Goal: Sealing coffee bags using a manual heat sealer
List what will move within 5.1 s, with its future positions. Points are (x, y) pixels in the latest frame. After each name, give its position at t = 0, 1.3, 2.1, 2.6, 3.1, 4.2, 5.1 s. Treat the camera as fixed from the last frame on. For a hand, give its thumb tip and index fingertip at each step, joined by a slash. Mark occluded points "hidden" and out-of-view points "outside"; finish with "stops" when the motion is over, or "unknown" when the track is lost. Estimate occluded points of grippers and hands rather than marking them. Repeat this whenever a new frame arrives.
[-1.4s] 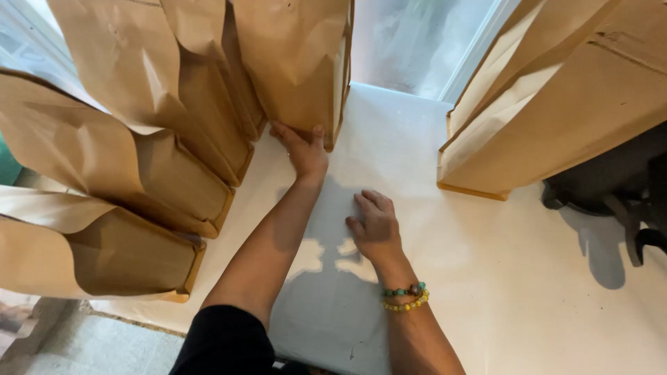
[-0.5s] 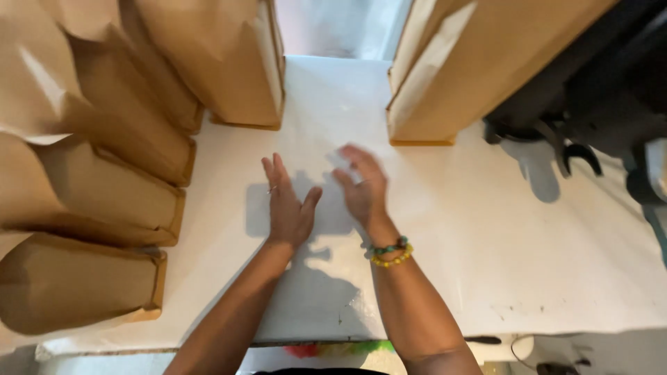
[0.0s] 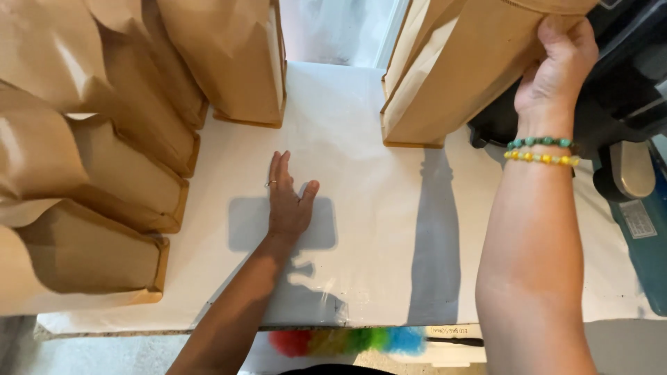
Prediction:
kraft paper coffee bag: (479, 63) (428, 214) (429, 216) (420, 221) (396, 227) (415, 227) (413, 232)
left hand: (312, 183)/(288, 154) (427, 179)/(376, 184) (405, 210)/(398, 206) (392, 280)/(363, 265) (396, 164)/(417, 155) (392, 206)/(377, 200) (392, 202)/(348, 206)
right hand: (540, 24)/(557, 19) (488, 216)/(504, 194) (482, 213)/(489, 232) (492, 173)/(481, 189) (437, 297)/(466, 205) (436, 264)/(455, 263) (449, 225)/(472, 223)

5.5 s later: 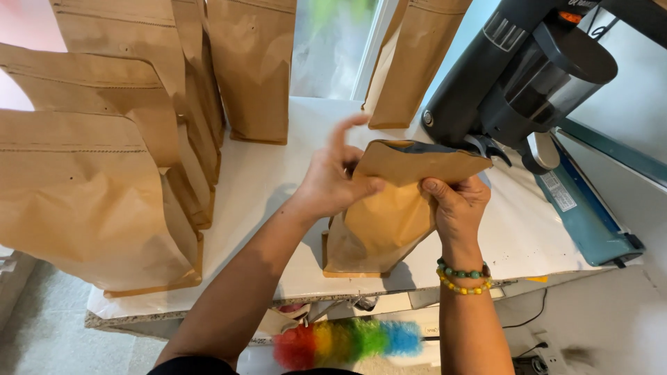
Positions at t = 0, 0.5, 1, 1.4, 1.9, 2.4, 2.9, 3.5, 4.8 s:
kraft paper coffee bag: (396, 206) (380, 205) (379, 176) (376, 195) (382, 199) (381, 202) (382, 199) (431, 214) (543, 214)
left hand: (383, 189)/(364, 124) (373, 185)/(369, 184) (382, 240)/(377, 183) (378, 176)/(343, 96) (395, 169)/(399, 155) (372, 175)/(381, 165) (372, 167)/(376, 154) (406, 165)/(393, 182) (567, 184)/(560, 187)
right hand: (427, 179)/(439, 169) (381, 230)/(399, 173) (371, 253)/(369, 177) (399, 196)/(411, 172) (407, 179)/(426, 161) (404, 184)/(416, 172) (405, 182)/(413, 179) (456, 229)/(444, 249) (605, 221)/(595, 219)

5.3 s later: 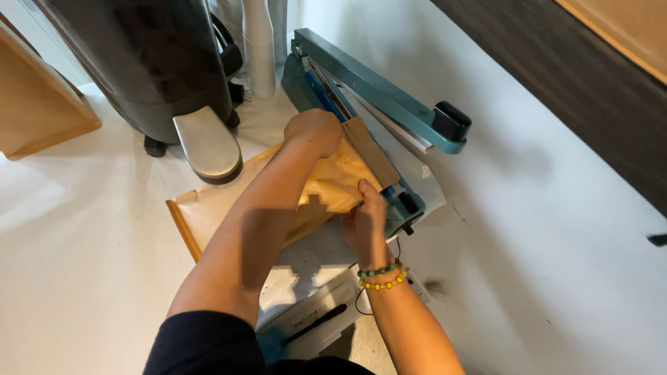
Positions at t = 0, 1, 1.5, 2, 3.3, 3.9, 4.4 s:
teal heat sealer with lever arm: (370, 112) (362, 118) (359, 123) stops
right hand: (359, 174)/(352, 178) (408, 120)/(418, 150) (399, 147)/(412, 168) (401, 148)/(417, 170) (398, 153)/(415, 174) (390, 160)/(402, 134) (388, 158)/(401, 133)

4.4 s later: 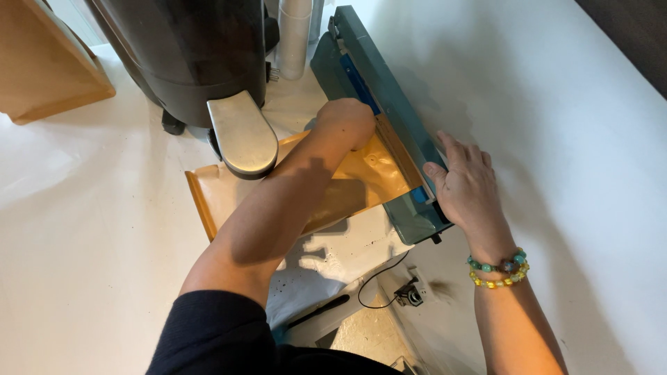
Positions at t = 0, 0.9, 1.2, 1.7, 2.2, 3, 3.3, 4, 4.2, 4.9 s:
kraft paper coffee bag: (328, 191) (328, 191) (329, 192) (325, 220) (253, 250) outside (10, 366) (167, 325) (173, 329) (344, 276)
teal heat sealer with lever arm: (390, 117) (390, 117) (389, 118) (410, 119) stops
left hand: (350, 139)/(356, 133) (352, 142)/(358, 133) (351, 140)/(355, 135) (361, 154)/(357, 159) (264, 167)/(249, 144) outside outside (111, 228)/(83, 167) (79, 227)/(76, 205) (315, 212)/(325, 213)
right hand: (424, 161)/(441, 134) (426, 159)/(436, 135) (428, 154)/(439, 137) (449, 230)/(476, 200) (378, 190)/(375, 201) (25, 284)/(26, 180) outside/(112, 306) (256, 228)/(250, 227) (270, 216)/(264, 223) (404, 286)/(386, 303)

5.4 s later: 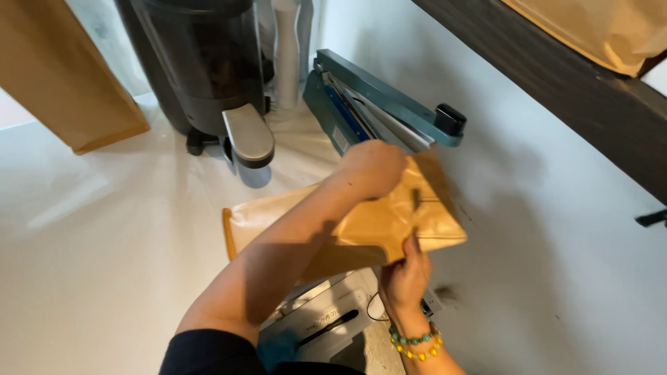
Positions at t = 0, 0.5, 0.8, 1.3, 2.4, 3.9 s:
kraft paper coffee bag: (349, 221) (323, 198) stops
teal heat sealer with lever arm: (380, 115) (380, 115) (380, 115) (380, 115) (379, 126) (369, 133)
left hand: (386, 167)/(386, 178) (341, 141)/(340, 148) (338, 137)/(338, 144) (342, 135)/(342, 141) (344, 137)/(344, 143) (346, 143)/(345, 147)
right hand: (403, 248)/(407, 235) (373, 179)/(369, 179) (370, 191)/(364, 195) (371, 188)/(360, 193) (414, 118)/(427, 142) (395, 154)/(409, 137)

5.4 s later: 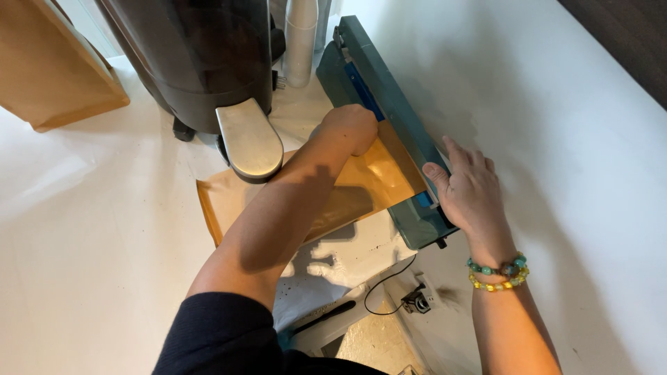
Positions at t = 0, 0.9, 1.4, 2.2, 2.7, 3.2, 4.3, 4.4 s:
kraft paper coffee bag: (333, 196) (330, 192) (322, 237) (137, 347) outside outside outside outside
left hand: (361, 139)/(363, 136) (360, 138)/(360, 137) (370, 174)/(362, 176) (43, 278)/outside outside outside outside outside
right hand: (424, 164)/(447, 141) (439, 148)/(450, 138) (499, 242)/(523, 211) (253, 300)/(252, 242) (9, 282)/(19, 270) outside outside outside

